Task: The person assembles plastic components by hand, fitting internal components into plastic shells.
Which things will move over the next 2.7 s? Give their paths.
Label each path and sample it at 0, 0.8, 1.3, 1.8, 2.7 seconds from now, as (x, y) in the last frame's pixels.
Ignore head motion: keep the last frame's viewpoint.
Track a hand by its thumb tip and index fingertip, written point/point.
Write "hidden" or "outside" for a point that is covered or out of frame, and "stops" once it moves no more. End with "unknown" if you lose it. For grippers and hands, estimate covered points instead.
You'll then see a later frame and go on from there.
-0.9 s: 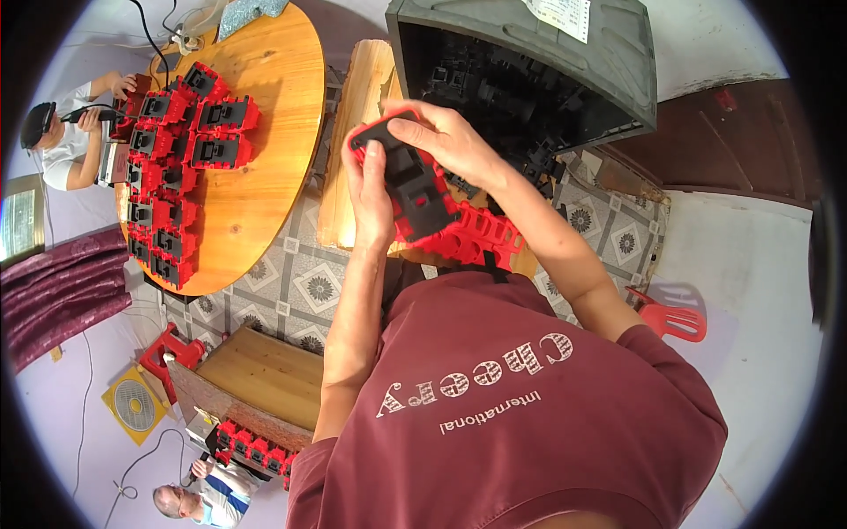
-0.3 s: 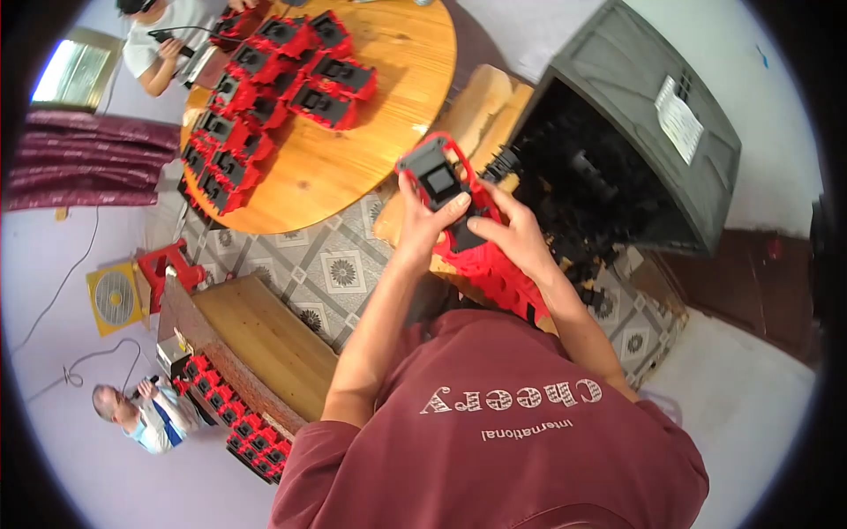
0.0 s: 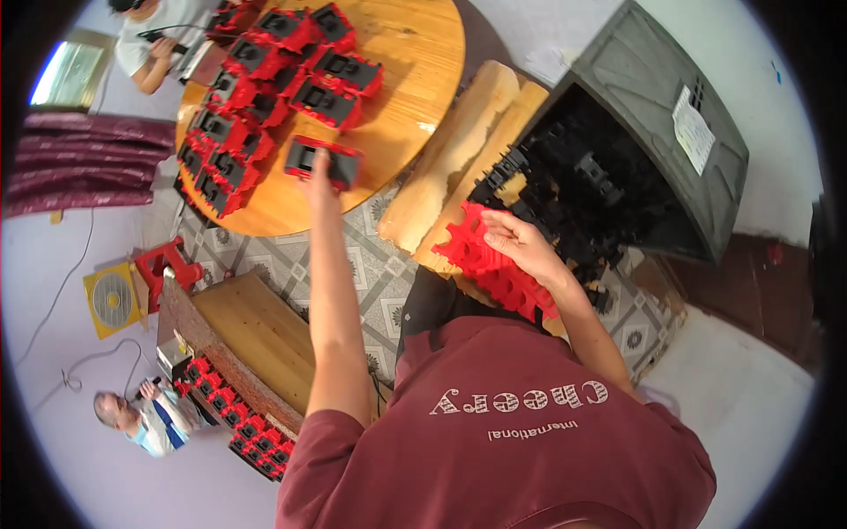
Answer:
red shell with black insert fitted: (323, 163) (295, 142) stops
empty red plastic shell: (466, 239) (484, 230) (461, 257) (441, 228) (440, 233)
black plastic insert: hidden (481, 185) (481, 185) (501, 172) (477, 193)
left hand: (321, 150)/(309, 152) (461, 246)/(460, 224) (460, 266)/(466, 253) (417, 221)/(438, 218) (416, 226)/(427, 221)
right hand: (488, 236)/(484, 211) (489, 221)/(499, 208) (496, 203)/(494, 180) (509, 190)/(507, 178) (480, 205)/(483, 194)

